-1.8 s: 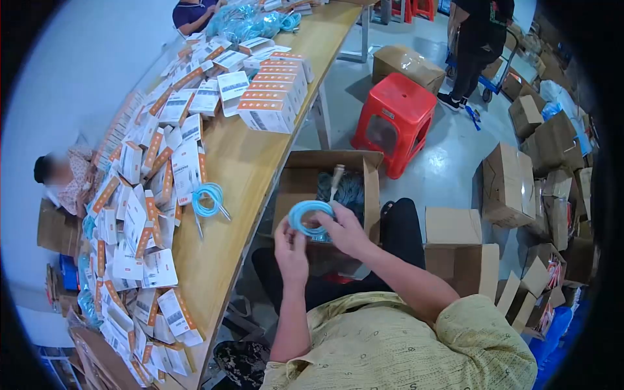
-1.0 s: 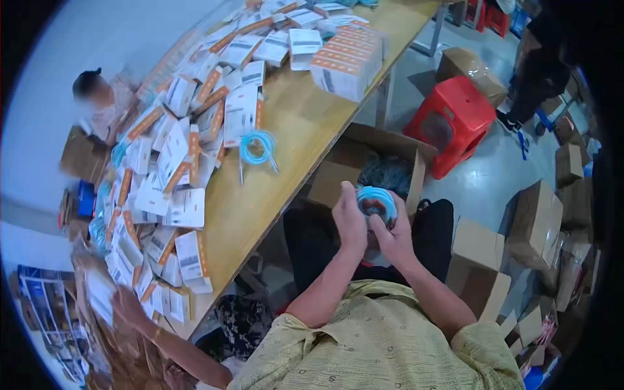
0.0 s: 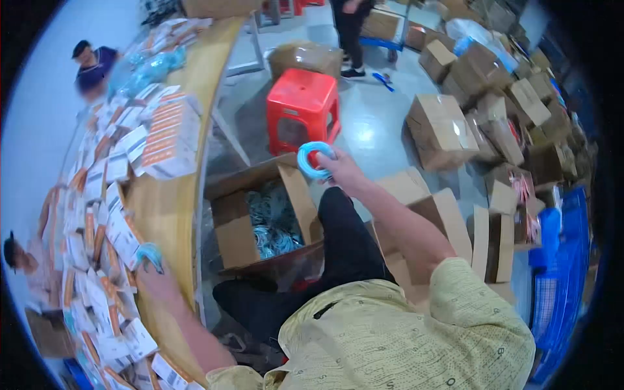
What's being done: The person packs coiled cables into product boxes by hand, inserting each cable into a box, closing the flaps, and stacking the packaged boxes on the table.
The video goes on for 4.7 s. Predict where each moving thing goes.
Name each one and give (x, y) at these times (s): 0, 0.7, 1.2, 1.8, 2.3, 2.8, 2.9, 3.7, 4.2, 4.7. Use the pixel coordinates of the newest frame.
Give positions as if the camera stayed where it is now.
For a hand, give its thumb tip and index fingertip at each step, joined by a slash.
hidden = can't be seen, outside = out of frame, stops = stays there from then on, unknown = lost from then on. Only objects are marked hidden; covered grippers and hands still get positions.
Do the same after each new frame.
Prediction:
coiled light blue cable: (316, 160) (288, 201) (258, 222) (284, 220) (301, 195) (270, 254) (285, 263) (304, 259) hidden hidden
coiled light blue cable: (149, 257) (154, 288) (165, 272) stops
white and orange product box: (125, 234) (125, 234) (123, 237) (123, 258) (276, 260) (303, 286) (312, 289) (321, 282) (326, 281) (314, 280)
left hand: (164, 261)/(151, 258) (165, 293)/(154, 289) (141, 250)/(116, 255) (135, 278)/(117, 256) (270, 277)/(262, 260) (296, 289)/(290, 277) (303, 287)/(297, 275) (307, 278)/(306, 268) (311, 273)/(311, 262) (299, 279)/(302, 270)
right hand: (318, 154)/(316, 153) (288, 191)/(286, 190) (257, 213)/(256, 209) (285, 214)/(281, 206) (302, 193)/(296, 172) (269, 264)/(274, 249) (277, 269)/(282, 257) (304, 257)/(310, 249) (317, 255)/(324, 251) (304, 275)/(310, 266)

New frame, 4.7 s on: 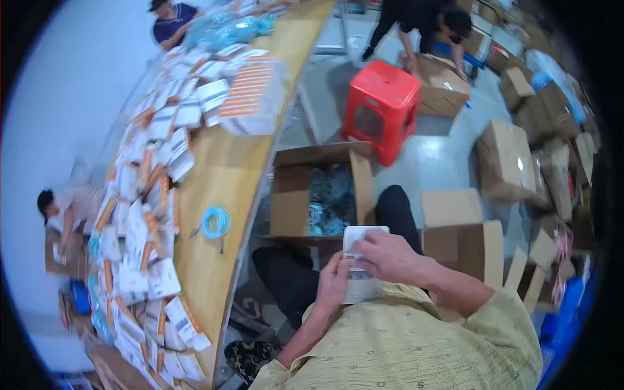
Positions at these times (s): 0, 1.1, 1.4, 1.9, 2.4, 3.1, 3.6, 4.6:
white and orange product box: (362, 268) (379, 267) (373, 270) (361, 288) (319, 298) (237, 275) (396, 182) (244, 210)
left hand: (349, 263)/(354, 255) (351, 259)/(351, 245) (345, 255)/(348, 250) (345, 269)/(345, 262) (291, 288)/(293, 280) (201, 268)/(215, 251) (355, 316)/(318, 300) outside
right hand: (358, 259)/(364, 253) (387, 259)/(384, 247) (382, 251)/(380, 248) (374, 260)/(366, 253) (316, 257)/(314, 257) (241, 222)/(241, 217) (409, 131)/(349, 117) (225, 174)/(206, 175)

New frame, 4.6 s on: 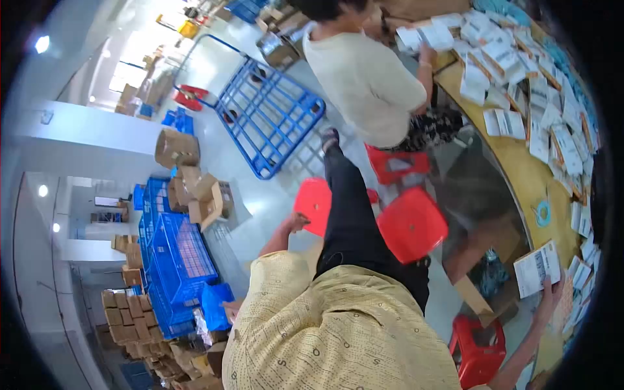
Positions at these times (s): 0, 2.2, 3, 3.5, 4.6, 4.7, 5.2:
white and orange product box: (537, 269) (350, 257) (347, 322) (315, 307) (313, 311) (312, 311) (326, 348)
blue and orange tape dispenser: hidden (318, 29) (351, 229) (414, 388) hidden hidden hidden
red plastic stool: (412, 224) (412, 224) (412, 224) (412, 224) (412, 224) (413, 208) (409, 209)
left hand: (306, 223)/(308, 222) (319, 32)/(318, 32) (347, 226)/(352, 214) (416, 382)/(423, 383) (427, 334)/(432, 331) (419, 287)/(421, 283) (408, 234)/(410, 230)
right hand: (550, 278)/(558, 264) (345, 250)/(354, 256) (342, 332)/(351, 338) (309, 315)/(313, 322) (307, 322)/(309, 324) (307, 322)/(309, 324) (320, 358)/(323, 361)

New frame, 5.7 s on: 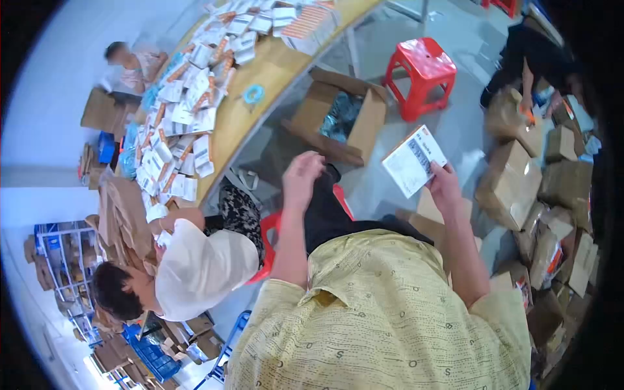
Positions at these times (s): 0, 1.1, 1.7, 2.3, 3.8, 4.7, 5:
coiled light blue cable: (253, 95) (253, 95) (253, 95) (253, 95) (282, 99) (295, 77) (320, 114)
white and orange product box: (414, 161) (288, 45) stops
white and orange product box: hidden hidden hidden hidden hidden (279, 101) (313, 130)
red plastic stool: (340, 202) (270, 195) (306, 177) (319, 156) hidden hidden hidden
left hand: (314, 164)/(312, 155) (279, 174)/(281, 174) (309, 173)/(311, 172) (294, 174)/(293, 170) (268, 101)/(259, 90) (271, 97)/(272, 92) (310, 117)/(313, 115)
right hand: (433, 167)/(433, 156) (276, 46)/(269, 36) (337, 147)/(340, 142) (282, 102)/(277, 98) (277, 105)/(276, 100) (291, 70)/(288, 60) (319, 112)/(323, 106)

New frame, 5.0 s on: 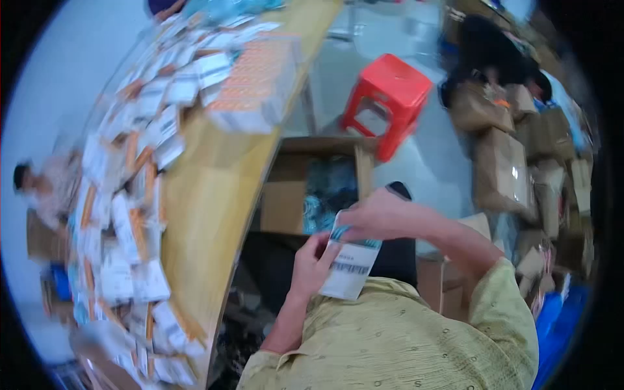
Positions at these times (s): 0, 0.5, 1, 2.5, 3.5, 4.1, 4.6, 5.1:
white and orange product box: (350, 263) (344, 275) (351, 260) (344, 271) (342, 281) (305, 255) (233, 128) (235, 128)
left hand: (335, 244)/(335, 234) (328, 262)/(331, 248) (329, 261)/(326, 241) (315, 254)/(318, 247) (320, 268)/(327, 254) (273, 266)/(266, 249) (210, 259)/(201, 251) (209, 257)/(203, 250)
right hand: (352, 231)/(353, 217) (330, 247)/(344, 233) (334, 253)/(339, 238) (354, 244)/(351, 238) (345, 260)/(339, 254) (320, 267)/(306, 236) (230, 130)/(211, 116) (173, 151)/(172, 136)

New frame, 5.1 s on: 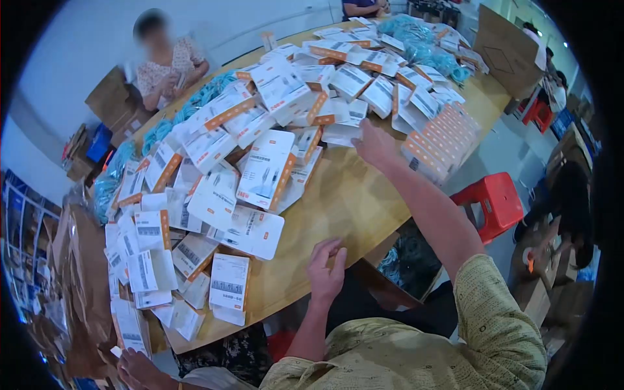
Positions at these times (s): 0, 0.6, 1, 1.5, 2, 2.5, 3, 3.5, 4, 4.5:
white and orange product box: (344, 120) (361, 108) (353, 217) (363, 223) (346, 195) stops
clear plastic bag of blue cables: hidden hidden hidden hidden hidden hidden hidden (399, 265) (426, 247) (434, 312)
left hand: (343, 252)/(341, 243) (337, 251)/(334, 243) (329, 251)/(314, 237) (363, 249)/(351, 226) (359, 222)/(342, 202) (370, 227)/(363, 198) (372, 224)/(364, 196) (371, 221)/(361, 196) (368, 222)/(361, 198) (395, 277)/(402, 274)
right hand: (357, 142)/(362, 129) (372, 93)/(369, 90) (390, 203)/(380, 192) (414, 230)/(406, 209) (469, 240)/(466, 230) (412, 254)/(406, 258) (411, 263)/(408, 268) (405, 258)/(406, 264) (439, 248)/(434, 250) (469, 324)/(466, 324)

